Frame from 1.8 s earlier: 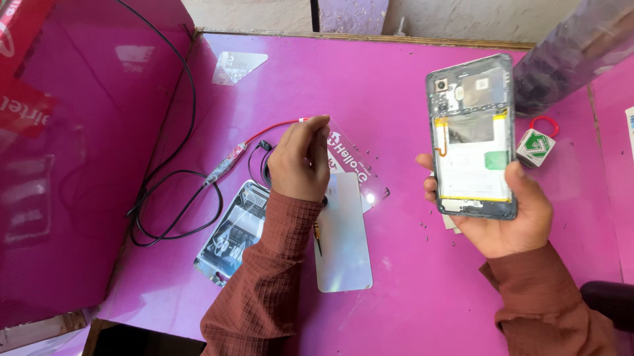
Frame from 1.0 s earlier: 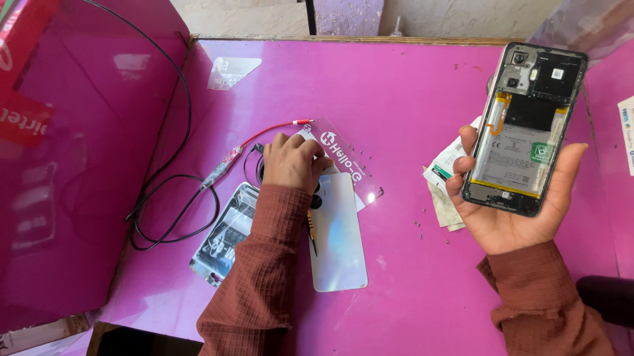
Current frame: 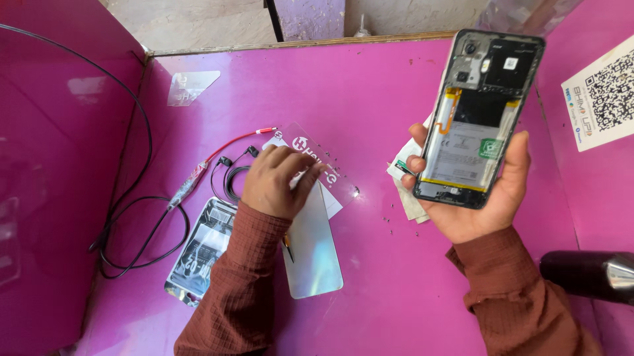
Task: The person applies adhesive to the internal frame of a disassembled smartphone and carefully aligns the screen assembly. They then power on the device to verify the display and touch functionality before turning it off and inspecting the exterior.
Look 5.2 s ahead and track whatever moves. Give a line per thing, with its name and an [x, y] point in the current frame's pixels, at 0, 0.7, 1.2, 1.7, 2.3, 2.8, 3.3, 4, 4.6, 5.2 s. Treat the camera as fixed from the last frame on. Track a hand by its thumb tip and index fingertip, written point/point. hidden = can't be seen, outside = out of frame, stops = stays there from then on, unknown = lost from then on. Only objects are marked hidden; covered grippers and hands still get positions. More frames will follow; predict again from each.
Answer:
smartphone with back cover removed: [479, 120] [426, 132] [428, 129] [421, 129] [431, 124] [456, 123] [441, 126] [420, 185] [422, 255] [415, 273]
left hand: [325, 164]/[313, 163] [426, 346]/[412, 251] [405, 301]/[382, 210] [392, 237]/[353, 163] [385, 247]/[334, 170] [395, 268]/[344, 193] [387, 249]/[339, 182] [372, 323]/[345, 276] [381, 327]/[378, 305] [367, 234]/[363, 220]
right hand: [533, 133]/[449, 109] [468, 137]/[407, 119] [468, 135]/[408, 117] [460, 133]/[404, 118] [473, 128]/[410, 113] [503, 130]/[434, 105] [489, 130]/[416, 111] [478, 191]/[394, 173] [466, 259]/[403, 234] [462, 281]/[403, 257]

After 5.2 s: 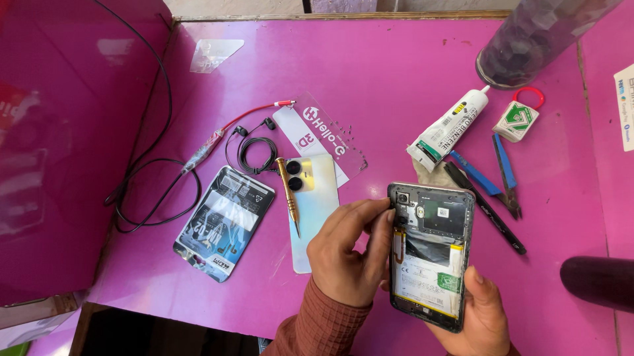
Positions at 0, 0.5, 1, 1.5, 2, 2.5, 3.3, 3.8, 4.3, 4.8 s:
left hand: [387, 214]/[384, 199] [382, 210]/[379, 203] [384, 212]/[379, 208] [385, 217]/[380, 212] [372, 205]/[380, 204] [341, 139]/[354, 134] [338, 142]/[344, 124] [394, 318]/[383, 295] [457, 343]/[454, 315] [467, 341]/[445, 336]
right hand: [480, 267]/[418, 240] [474, 278]/[418, 232] [458, 297]/[424, 239] [449, 299]/[422, 251] [450, 278]/[417, 235] [479, 248]/[407, 225] [483, 238]/[410, 219] [483, 245]/[409, 222] [490, 256]/[409, 227] [478, 257]/[395, 242]

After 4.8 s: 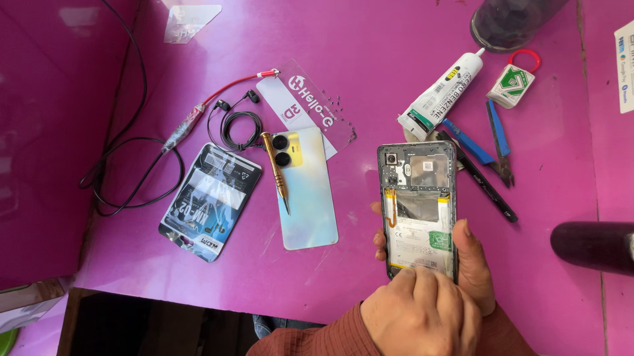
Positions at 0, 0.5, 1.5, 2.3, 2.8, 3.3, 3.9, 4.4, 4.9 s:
smartphone with back cover removed: [419, 218] [420, 213] [426, 207] [428, 209] [422, 207] [428, 211] stops
left hand: [457, 303]/[435, 299] [446, 312]/[443, 286] [434, 295]/[441, 277] [319, 123]/[313, 126] [308, 184]/[312, 168] [347, 268]/[350, 249] [388, 292]/[392, 268] [387, 275]/[384, 275] [366, 243]/[364, 238]
right hand: [470, 219]/[384, 209] [476, 215]/[395, 196] [480, 204]/[391, 192] [480, 202]/[406, 180] [479, 197]/[401, 184] [485, 202]/[406, 186] [488, 205]/[404, 187] [483, 201]/[401, 185] [480, 196]/[407, 180]

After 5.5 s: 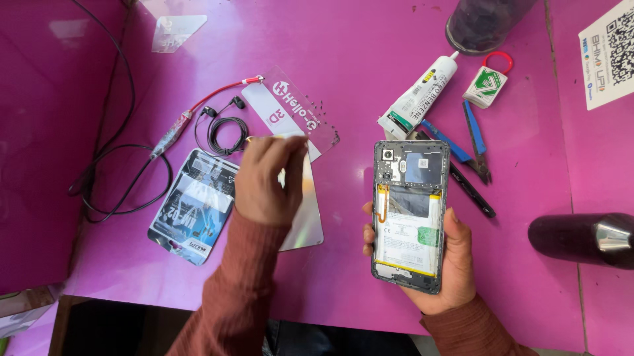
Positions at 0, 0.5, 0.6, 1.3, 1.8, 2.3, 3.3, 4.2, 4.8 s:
smartphone with back cover removed: [409, 216] [398, 224] [381, 229] [384, 217] [386, 212] [375, 214] [378, 214] [375, 217] [379, 213]
left hand: [300, 151]/[301, 142] [404, 311]/[362, 218] [377, 287]/[368, 218] [363, 253]/[348, 191] [371, 243]/[362, 191] [390, 208]/[348, 174] [346, 243]/[353, 192] [372, 233]/[346, 195] [389, 265]/[326, 184]
right hand: [458, 208]/[386, 188] [439, 246]/[399, 207] [398, 256]/[392, 206] [436, 231]/[380, 205] [454, 230]/[383, 200] [448, 240]/[383, 196] [452, 232]/[381, 198] [449, 244]/[374, 200] [459, 242]/[382, 194]

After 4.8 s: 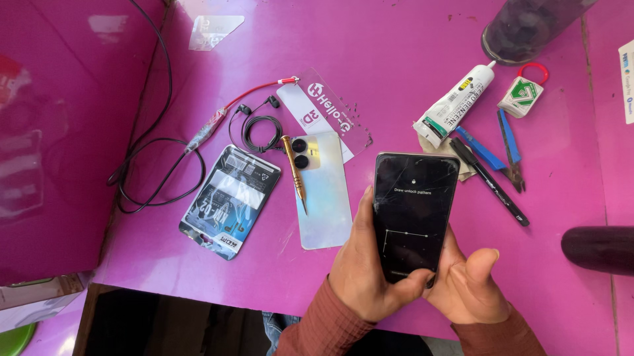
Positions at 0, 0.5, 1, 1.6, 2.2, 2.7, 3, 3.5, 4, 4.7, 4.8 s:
smartphone with back cover removed: [413, 220] [407, 225] [408, 224] [409, 223] [413, 220] [412, 221] [418, 215] [423, 227] [430, 238] [436, 248] [433, 252]
left hand: [423, 273]/[363, 187] [386, 273]/[375, 200] [393, 276]/[376, 199] [392, 277]/[380, 197] [405, 287]/[364, 194] [407, 291]/[367, 195] [427, 291]/[366, 210] [438, 296]/[346, 213] [437, 304]/[353, 209] [432, 319]/[360, 205] [423, 320]/[367, 210]
right hand: [501, 251]/[410, 202] [500, 244]/[405, 204] [497, 244]/[405, 203] [496, 247]/[408, 202] [495, 242]/[414, 202] [498, 245]/[412, 203] [511, 256]/[418, 198] [460, 257]/[426, 211] [459, 261]/[411, 234] [477, 285]/[413, 234] [466, 278]/[424, 220]

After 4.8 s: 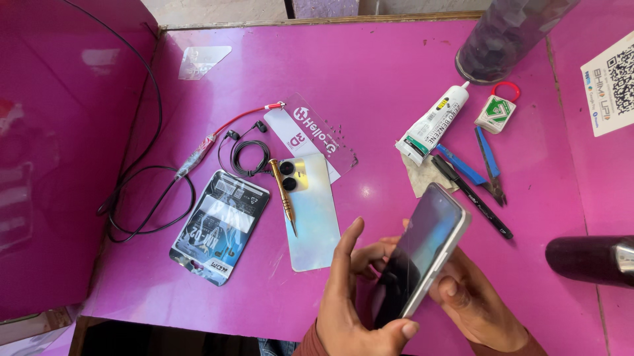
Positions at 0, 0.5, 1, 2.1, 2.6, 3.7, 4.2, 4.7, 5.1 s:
smartphone with back cover removed: [418, 260] [402, 260] [413, 243] [426, 255] [422, 254] [423, 254] [428, 251] [432, 228] [426, 226]
left hand: [410, 325]/[355, 223] [362, 289]/[376, 223] [372, 270]/[368, 252] [417, 280]/[407, 241] [390, 265]/[390, 241] [378, 261]/[379, 245] [392, 281]/[393, 264] [402, 299]/[407, 275] [398, 306]/[402, 265]
right hand: [449, 283]/[410, 230] [424, 268]/[409, 235] [427, 256]/[423, 231] [406, 302]/[431, 221] [389, 290]/[433, 225] [393, 291]/[428, 229] [413, 273]/[437, 217] [404, 245]/[446, 184] [400, 237]/[436, 178]

